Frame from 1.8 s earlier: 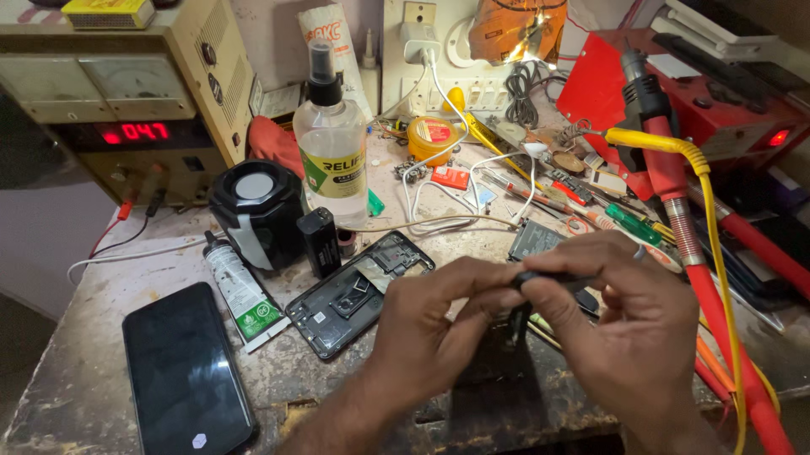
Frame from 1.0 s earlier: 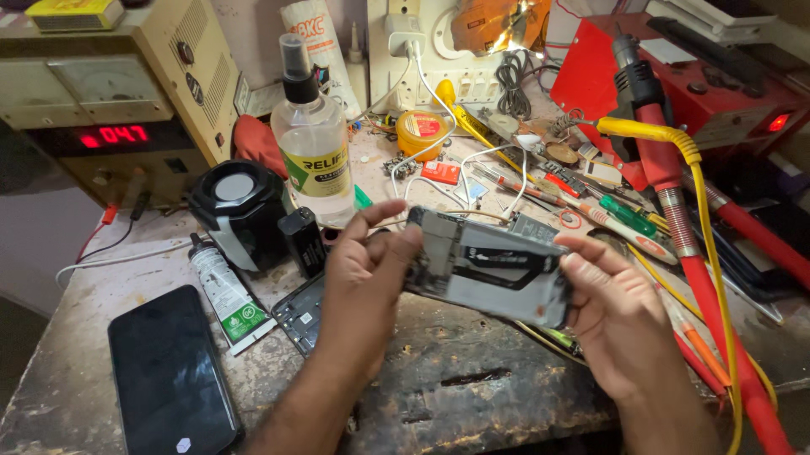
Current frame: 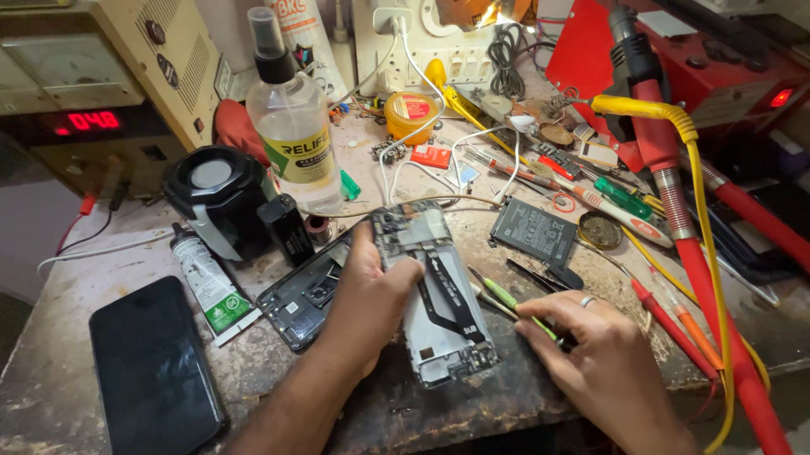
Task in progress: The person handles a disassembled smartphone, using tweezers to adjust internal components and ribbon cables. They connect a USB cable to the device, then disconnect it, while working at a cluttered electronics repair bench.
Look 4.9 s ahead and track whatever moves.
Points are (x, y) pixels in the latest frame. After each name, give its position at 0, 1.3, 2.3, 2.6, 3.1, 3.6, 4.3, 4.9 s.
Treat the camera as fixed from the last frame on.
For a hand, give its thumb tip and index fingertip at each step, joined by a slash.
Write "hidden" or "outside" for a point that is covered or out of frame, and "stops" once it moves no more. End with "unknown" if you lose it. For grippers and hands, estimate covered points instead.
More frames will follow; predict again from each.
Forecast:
opened smartphone chassis: (434, 293) (453, 284) (454, 286) (452, 283) (450, 243) (447, 249) (453, 285) (454, 286)
light green precision screwdriver: (516, 307) (510, 276) stops
left hand: (417, 265)/(404, 223) (446, 282)/(425, 216) (448, 284)/(417, 219) (445, 281)/(418, 216) (436, 255)/(404, 191) (437, 255)/(399, 194) (444, 274)/(407, 220) (443, 276)/(419, 228)
right hand: (524, 327)/(527, 313) (511, 312)/(507, 295) (489, 320)/(491, 262) (528, 298)/(524, 280) (540, 327)/(542, 282) (524, 323)/(526, 288) (499, 368)/(490, 330) (554, 264)/(555, 250)

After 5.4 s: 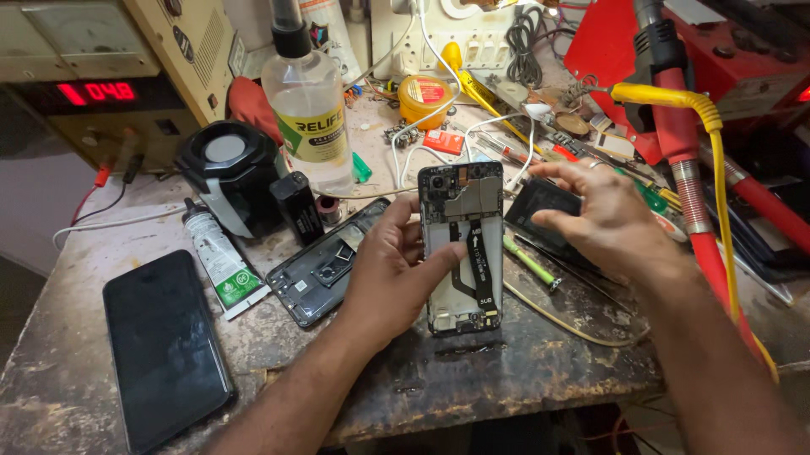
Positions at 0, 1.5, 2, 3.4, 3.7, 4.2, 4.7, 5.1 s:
opened smartphone chassis: (462, 248) (453, 265) (455, 268) (458, 256) (463, 242) (474, 241) (478, 241) (471, 238)
flat black phone battery: (545, 212) (520, 185) (475, 245) (455, 272) (458, 262) (469, 259) (473, 260) (467, 258)
left hand: (461, 249)/(449, 206) (457, 253)/(428, 183) (493, 290)/(435, 186) (450, 239)/(457, 199) (451, 235)/(454, 188) (462, 242)/(472, 191) (474, 252)/(479, 207) (469, 246)/(473, 205)
right hand: (533, 224)/(533, 171) (547, 186)/(560, 168) (498, 234)/(497, 205) (481, 260)/(488, 208) (497, 236)/(498, 188) (511, 227)/(506, 201) (513, 228)/(508, 207) (509, 224)/(502, 199)

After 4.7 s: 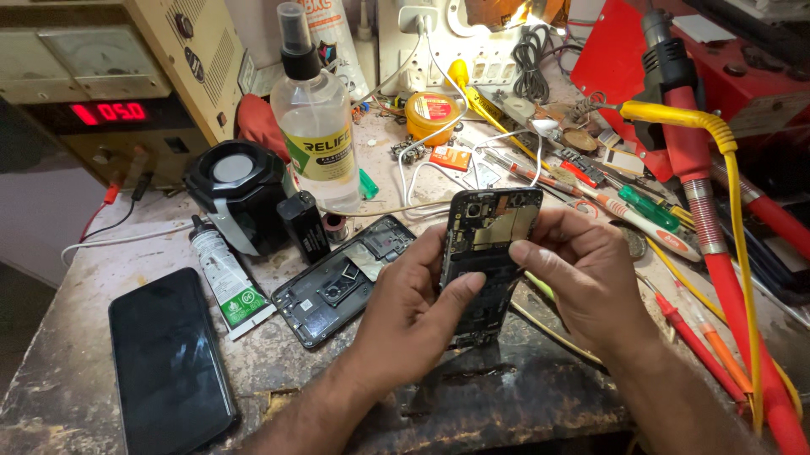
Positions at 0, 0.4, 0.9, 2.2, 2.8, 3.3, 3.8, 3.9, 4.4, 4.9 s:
opened smartphone chassis: (485, 267) (477, 263) (485, 265) (492, 284) (498, 281) (485, 292) (486, 297) (484, 297) (468, 309) (484, 304)
flat black phone battery: (480, 288) (473, 285) (481, 288) (485, 305) (491, 304) (480, 312) (480, 317) (479, 317) (463, 328) (479, 323)
left hand: (480, 279)/(485, 232) (476, 273)/(479, 231) (483, 273)/(484, 229) (488, 291)/(495, 245) (493, 294)/(497, 252) (485, 281)/(486, 238) (466, 274)/(482, 244) (469, 273)/(482, 247) (469, 266)/(476, 258) (482, 287)/(487, 253)
right hand: (520, 252)/(515, 231) (516, 248)/(509, 223) (513, 235)/(511, 209) (518, 264)/(517, 233) (523, 262)/(516, 236) (507, 247)/(504, 186) (503, 252)/(500, 191) (505, 253)/(502, 192) (503, 258)/(483, 204) (512, 261)/(499, 199)

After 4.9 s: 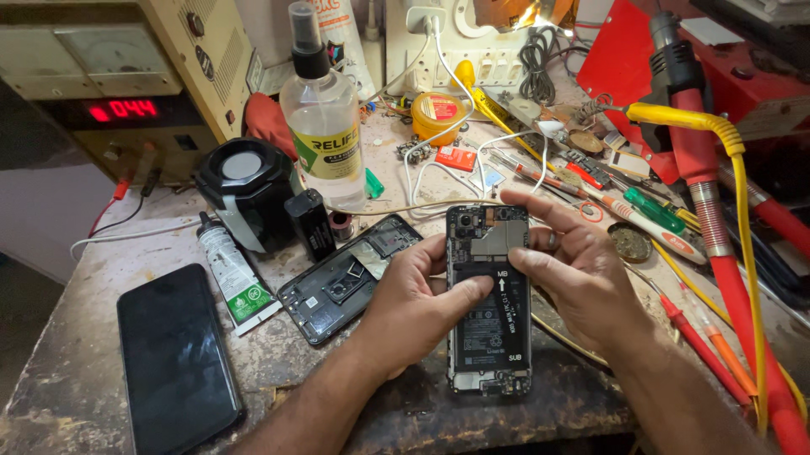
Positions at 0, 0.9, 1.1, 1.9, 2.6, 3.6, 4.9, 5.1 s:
opened smartphone chassis: (489, 300) (455, 248) (477, 309) (434, 348) (437, 350) (438, 341) (445, 330) (447, 330)
flat black phone battery: (483, 318) (471, 265) (485, 307) (466, 358) (471, 345) (475, 353) (492, 354) (495, 351)
black metal tweezers: hidden hidden hidden (579, 281) (684, 262) (608, 323) (653, 354) (661, 343)
left hand: (487, 283)/(492, 250) (432, 219)/(377, 176) (510, 352)/(475, 249) (489, 403)/(473, 308) (506, 377)/(478, 319) (505, 411)/(497, 321) (509, 393)/(506, 313) (515, 388)/(510, 304)
right hand: (517, 258)/(505, 196) (519, 288)/(503, 235) (528, 337)/(504, 274) (582, 292)/(584, 271) (638, 278)/(658, 241) (579, 322)/(579, 310) (623, 353)/(665, 334) (652, 335)/(656, 320)

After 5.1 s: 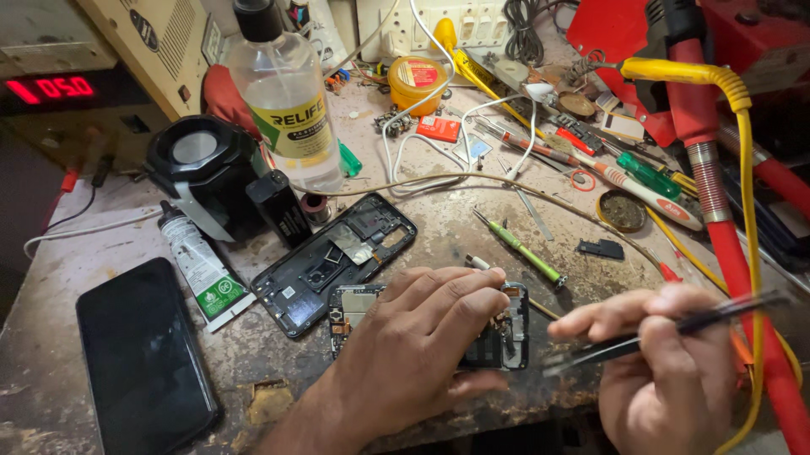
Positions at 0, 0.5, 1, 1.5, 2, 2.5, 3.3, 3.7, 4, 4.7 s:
black metal tweezers: (664, 331) (581, 327) (578, 328) (586, 323) (571, 289) (565, 295) (567, 292) (569, 291) (569, 292) (570, 297)
left hand: (504, 386)/(496, 298) (508, 382)/(495, 284) (502, 378)/(489, 274) (507, 383)/(494, 279) (495, 378)/(493, 265) (493, 379)/(489, 259) (498, 380)/(493, 264) (498, 382)/(490, 261) stops
right hand: (654, 323)/(658, 305) (508, 337)/(529, 299) (516, 324)/(535, 297) (520, 322)/(538, 289) (513, 313)/(522, 283) (515, 305)/(526, 288) (518, 305)/(528, 287) (518, 305)/(527, 287) stops

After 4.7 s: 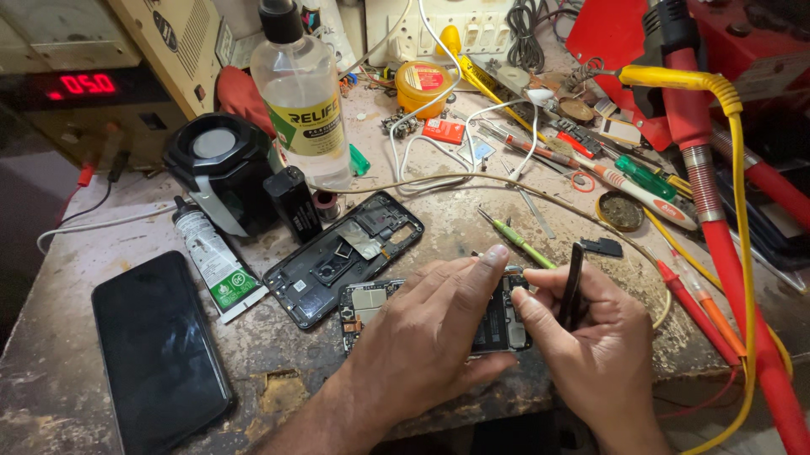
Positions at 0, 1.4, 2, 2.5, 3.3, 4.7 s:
opened smartphone chassis: (435, 315) (434, 317) (448, 317) (445, 322) (441, 320) (420, 325)
flat black phone battery: (490, 329) (470, 290) (476, 292) (475, 297) (479, 294) hidden
black metal tweezers: (572, 288) (580, 299) (587, 284) (584, 271) (588, 261) (636, 261)
left hand: (507, 368)/(496, 248) (514, 361)/(516, 273) (528, 366)/(514, 274) (526, 366)/(523, 289) (523, 356)/(527, 298) (501, 365)/(502, 298)
right hand: (521, 299)/(525, 282) (525, 303)/(538, 266) (558, 288)/(540, 278) (537, 288)/(524, 270) (544, 289)/(535, 280) (585, 262)/(598, 243)

